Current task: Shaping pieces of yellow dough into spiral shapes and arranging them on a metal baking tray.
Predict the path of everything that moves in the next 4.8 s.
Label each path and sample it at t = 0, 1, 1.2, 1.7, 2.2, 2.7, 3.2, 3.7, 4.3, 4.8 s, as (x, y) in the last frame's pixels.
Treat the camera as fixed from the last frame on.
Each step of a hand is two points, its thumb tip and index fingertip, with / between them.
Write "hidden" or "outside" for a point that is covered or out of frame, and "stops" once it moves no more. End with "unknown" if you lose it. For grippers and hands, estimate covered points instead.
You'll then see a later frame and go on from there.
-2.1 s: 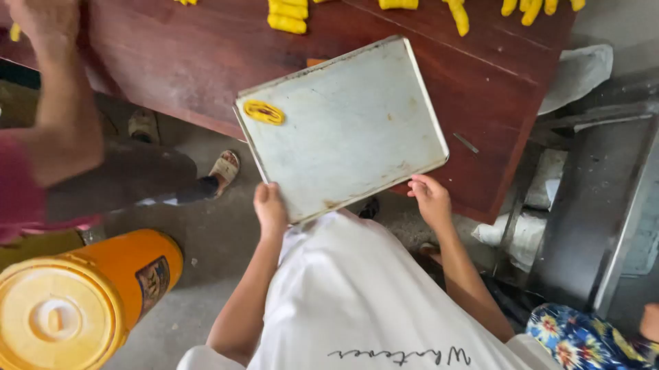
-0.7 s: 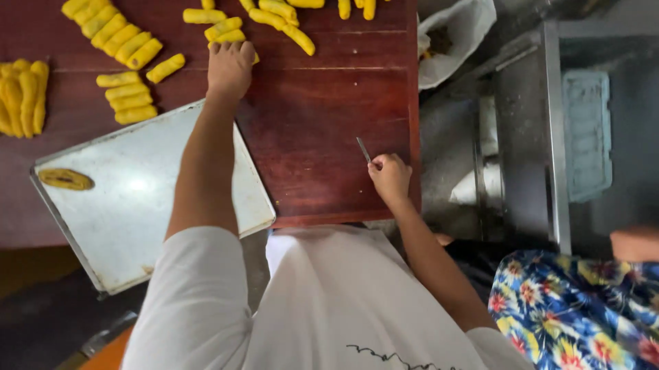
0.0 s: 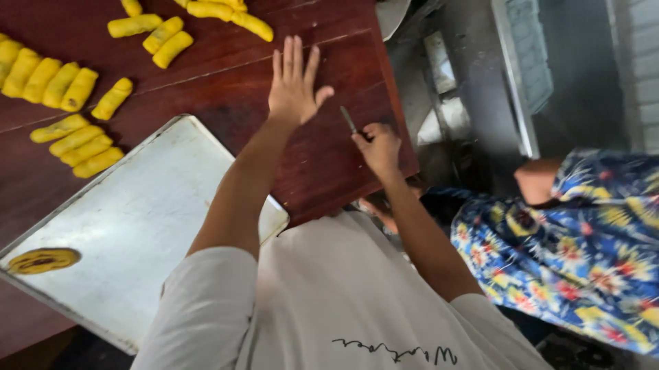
small thin metal blade: (350, 121) (353, 128) (357, 134) (313, 155) (305, 152) (317, 157) (329, 169) (340, 181) stops
yellow dough piece: hidden (305, 157) (307, 156) (300, 150) (300, 150) (307, 151) (308, 153) (263, 199) (184, 235) (67, 296)
left hand: (336, 91)/(317, 50) (321, 172)/(318, 163) (322, 164)/(314, 155) (297, 142)/(292, 140) (295, 143)/(291, 141) (300, 143)/(296, 140) (312, 145)/(306, 144) (271, 214)/(254, 206) (160, 255)/(151, 244) (25, 321)/(22, 310)
right hand: (355, 134)/(367, 130) (358, 134)/(361, 127) (364, 138)/(368, 134) (329, 169)/(315, 157) (320, 169)/(307, 157) (334, 171)/(319, 159) (349, 168)/(348, 149) (275, 199)/(259, 199) (185, 246)/(180, 235) (64, 312)/(65, 303)

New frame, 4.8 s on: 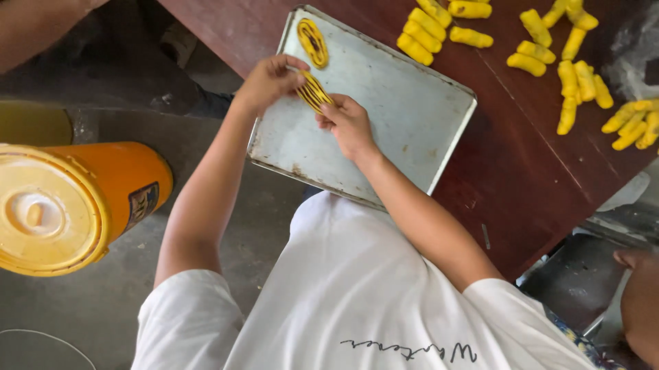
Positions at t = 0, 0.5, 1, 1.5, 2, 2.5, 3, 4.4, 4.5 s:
small thin metal blade: (485, 236) (485, 236) (485, 236) (500, 228) (511, 223) (523, 257) (529, 233) (475, 221) (480, 236)
yellow dough piece: (415, 49) (415, 49) (415, 49) (469, 119) (478, 160) (486, 163) (487, 207) (482, 209) (487, 214)
left hand: (303, 78)/(305, 69) (312, 101)/(309, 65) (430, 62)/(421, 36) (502, 134)/(517, 138) (518, 207)/(535, 178) (515, 202)/(539, 181) (502, 238)/(511, 234) (501, 209)/(495, 204) (508, 220)/(512, 205)
right hand: (326, 105)/(323, 99) (321, 110)/(327, 93) (500, 212)/(504, 204) (515, 242)/(520, 244) (524, 235)/(537, 229) (531, 269)/(530, 262) (542, 256)/(559, 243) (491, 252)/(491, 233) (498, 265)/(499, 249)

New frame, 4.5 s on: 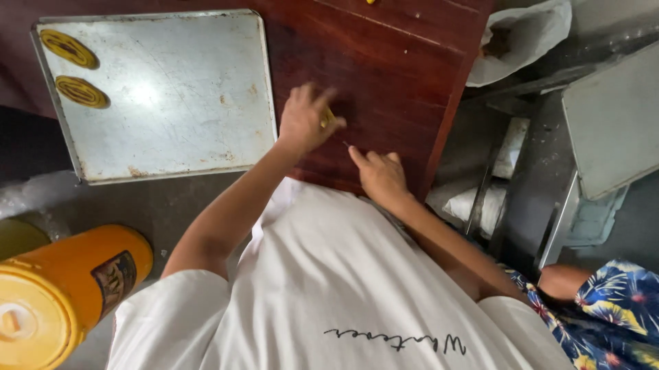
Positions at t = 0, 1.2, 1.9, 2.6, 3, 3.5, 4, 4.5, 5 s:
small thin metal blade: (348, 146) (369, 148) (369, 148) hidden hidden (347, 142) (357, 144) (365, 139) (367, 157)
yellow dough piece: (326, 118) (157, 130) (68, 132) (63, 147) stops
yellow dough piece: outside outside outside outside (203, 47) (295, 82) (293, 83) (291, 84) (287, 130)
left hand: (334, 112)/(328, 94) (117, 127)/(140, 124) (63, 125)/(50, 117) (94, 164)/(52, 136) (181, 81)/(118, 24) (309, 108)/(308, 69) (363, 16)/outside (306, 107)/(307, 95) (302, 157)/(298, 146)
right hand: (362, 165)/(352, 147) (169, 132)/(165, 119) (87, 147)/(91, 135) outside (215, 36)/(220, 30) (347, 146)/(358, 145) (354, 156)/(359, 152) (372, 146)/(367, 139) (372, 166)/(374, 162)

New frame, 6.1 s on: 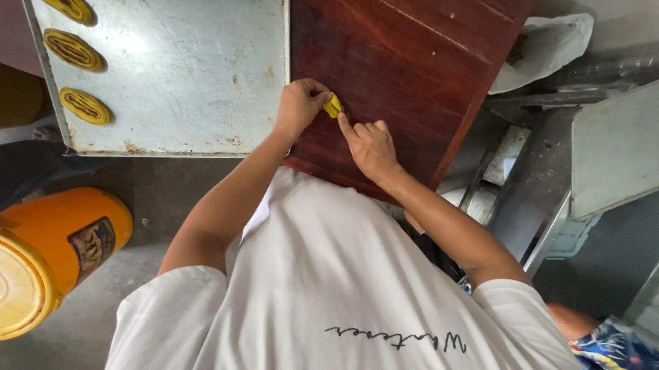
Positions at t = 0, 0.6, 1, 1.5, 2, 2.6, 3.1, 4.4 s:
small thin metal blade: (340, 112) (358, 141) (361, 135) (366, 126) (366, 126) (366, 126) (366, 126) hidden
yellow dough piece: (332, 105) (329, 106) (330, 101) (269, 97) (170, 50) outside outside outside
left hand: (329, 94)/(325, 92) (332, 92)/(326, 78) (328, 95)/(323, 93) (264, 92)/(256, 79) (119, 25)/(131, 13) outside (111, 25)/outside (380, 19)/outside
right hand: (353, 133)/(340, 116) (372, 157)/(358, 140) (345, 117)/(347, 102) (282, 101)/(280, 86) (176, 54)/(167, 41) (152, 1)/outside outside (371, 135)/(374, 120)

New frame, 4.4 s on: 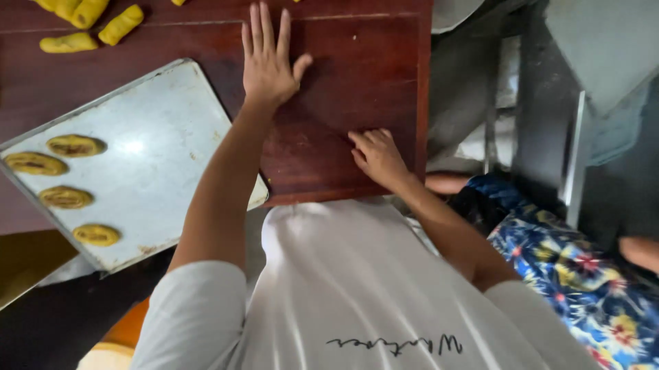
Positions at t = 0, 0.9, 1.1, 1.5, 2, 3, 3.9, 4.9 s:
small thin metal blade: hidden (358, 149) (336, 153) (313, 153) (311, 153) (351, 169) (351, 169) hidden
yellow dough piece: hidden (302, 164) (300, 156) (301, 150) (301, 152) (260, 171) (88, 201) (103, 214)
left hand: (313, 54)/(286, 11) (320, 174)/(318, 168) (302, 141)/(299, 131) (299, 134)/(298, 132) (298, 134)/(297, 132) (258, 165)/(256, 157) (98, 182)/(99, 172) (156, 225)/(122, 209)
right hand: (354, 154)/(350, 139) (369, 153)/(370, 146) (352, 172)/(343, 155) (330, 169)/(317, 154) (328, 167)/(313, 154) (274, 160)/(264, 148) (140, 178)/(134, 174) outside

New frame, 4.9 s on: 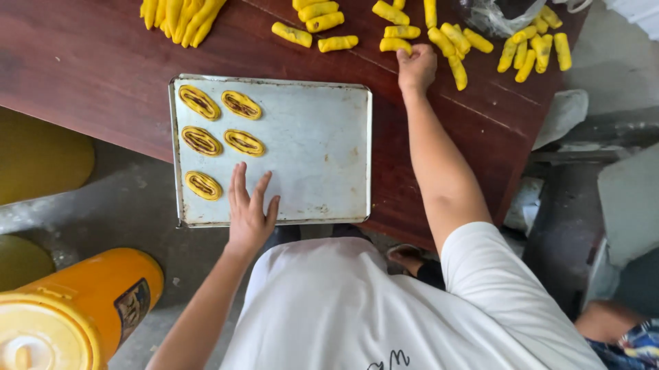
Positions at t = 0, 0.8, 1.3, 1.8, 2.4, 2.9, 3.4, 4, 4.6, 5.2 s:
small thin metal blade: hidden (416, 221) (411, 229) (424, 235) (417, 237) (404, 210) (394, 203) (394, 206) (394, 215) (429, 248)
yellow dough piece: (395, 45) (409, 150) (400, 152) (427, 224) (431, 223) (411, 209) (409, 209) (408, 209) (407, 211) (402, 227)
left hand: (278, 196)/(269, 171) (406, 162)/(401, 126) (395, 160)/(400, 139) (400, 230)/(405, 224) (405, 227)/(410, 218) (392, 191)/(389, 186) (392, 192)/(387, 189) (390, 190)/(387, 188) (389, 191)/(385, 187) (381, 203)/(379, 201)
right hand: (398, 52)/(412, 47) (419, 230)/(429, 224) (415, 238)/(420, 237) (422, 246)/(429, 243) (419, 246)/(424, 241) (405, 226)/(409, 212) (397, 219)/(394, 205) (400, 223)/(397, 209) (403, 236)/(396, 218) (390, 213)/(385, 198)

